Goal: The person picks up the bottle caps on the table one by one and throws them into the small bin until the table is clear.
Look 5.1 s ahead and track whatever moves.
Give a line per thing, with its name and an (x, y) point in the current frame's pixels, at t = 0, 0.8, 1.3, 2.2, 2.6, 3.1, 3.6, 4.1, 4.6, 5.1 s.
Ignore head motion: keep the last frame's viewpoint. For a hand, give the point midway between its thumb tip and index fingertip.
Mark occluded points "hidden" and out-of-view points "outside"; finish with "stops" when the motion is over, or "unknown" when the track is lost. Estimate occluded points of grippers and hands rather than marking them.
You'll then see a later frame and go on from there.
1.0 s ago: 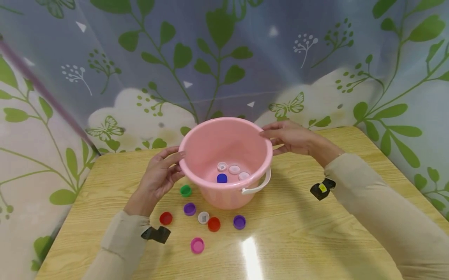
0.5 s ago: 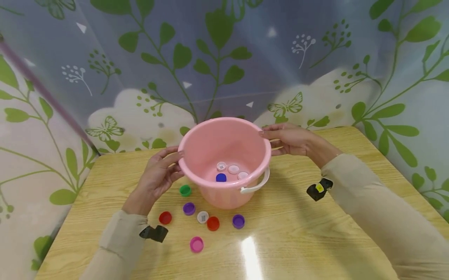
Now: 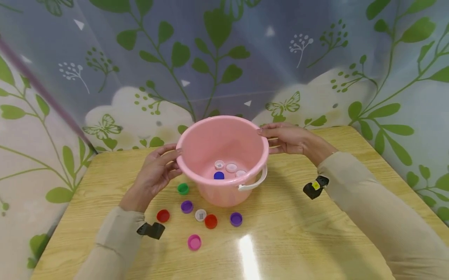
green bottle cap: (183, 189) (183, 189) (183, 189) (183, 188) (183, 187) (183, 188) (159, 163) (164, 138) (197, 139) (213, 148)
left hand: (184, 147) (185, 148) (175, 153) (188, 184) (190, 188) (189, 188) (169, 161) (174, 138) (204, 140) (221, 148)

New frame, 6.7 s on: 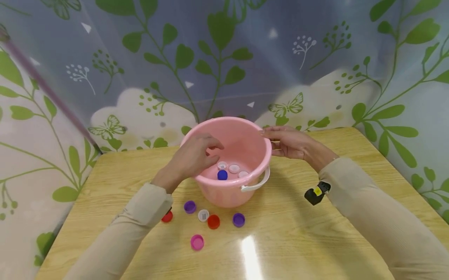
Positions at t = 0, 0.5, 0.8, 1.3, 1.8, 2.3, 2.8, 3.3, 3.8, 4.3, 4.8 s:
red bottle cap: (167, 217) (167, 217) (167, 217) (167, 217) (166, 215) (166, 216) (160, 200) (157, 143) (195, 132) (211, 145) (210, 151)
left hand: (221, 152) (204, 133) (175, 144) (179, 197) (177, 211) (174, 215) (169, 197) (167, 146) (203, 136) (219, 146) (218, 152)

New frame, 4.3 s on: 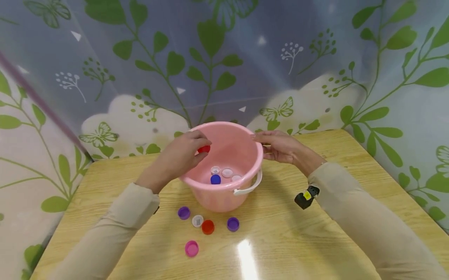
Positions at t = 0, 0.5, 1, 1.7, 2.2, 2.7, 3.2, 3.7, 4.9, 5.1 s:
red bottle cap: (203, 149) (202, 155) (202, 156) (213, 184) hidden hidden hidden hidden hidden hidden
left hand: (211, 150) (211, 156) (208, 156) (208, 156) (202, 145) (186, 135) (168, 152) (188, 200) (190, 211) (185, 207)

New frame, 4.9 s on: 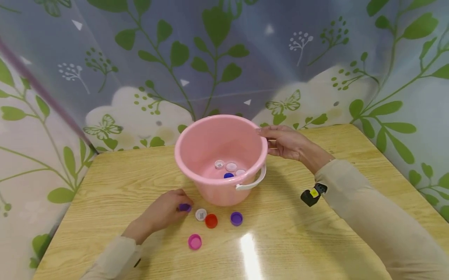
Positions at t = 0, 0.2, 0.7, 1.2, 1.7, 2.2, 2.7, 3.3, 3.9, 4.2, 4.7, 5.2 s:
purple bottle cap: (184, 208) (180, 204) (155, 160) (164, 133) (196, 139) (201, 150) (203, 154) (206, 158) hidden hidden hidden hidden
left hand: (193, 206) (189, 201) (164, 159) (173, 133) (202, 139) (210, 149) (211, 154) (212, 160) (213, 156) (212, 149) (191, 132) (170, 159)

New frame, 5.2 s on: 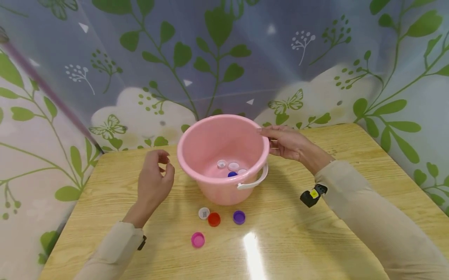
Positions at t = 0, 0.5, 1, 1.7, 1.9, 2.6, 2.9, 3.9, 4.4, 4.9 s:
white bottle cap: (204, 213) (204, 213) (204, 213) (203, 214) (203, 214) (174, 198) (163, 176) (205, 148) (231, 159) (228, 162)
left hand: (173, 158) (200, 202) (210, 209) (208, 212) (207, 213) (184, 196) (171, 175) (211, 147) (236, 158) (237, 162)

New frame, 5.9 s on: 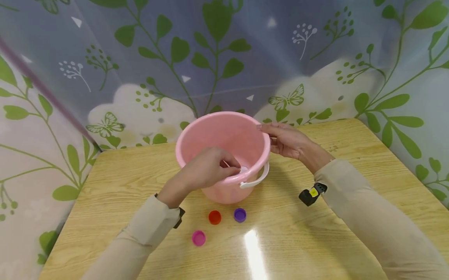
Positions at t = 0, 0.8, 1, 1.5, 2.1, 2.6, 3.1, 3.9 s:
left hand: (239, 170) (238, 168) (240, 163) (224, 144) (204, 172) (207, 217) (207, 238) (205, 238)

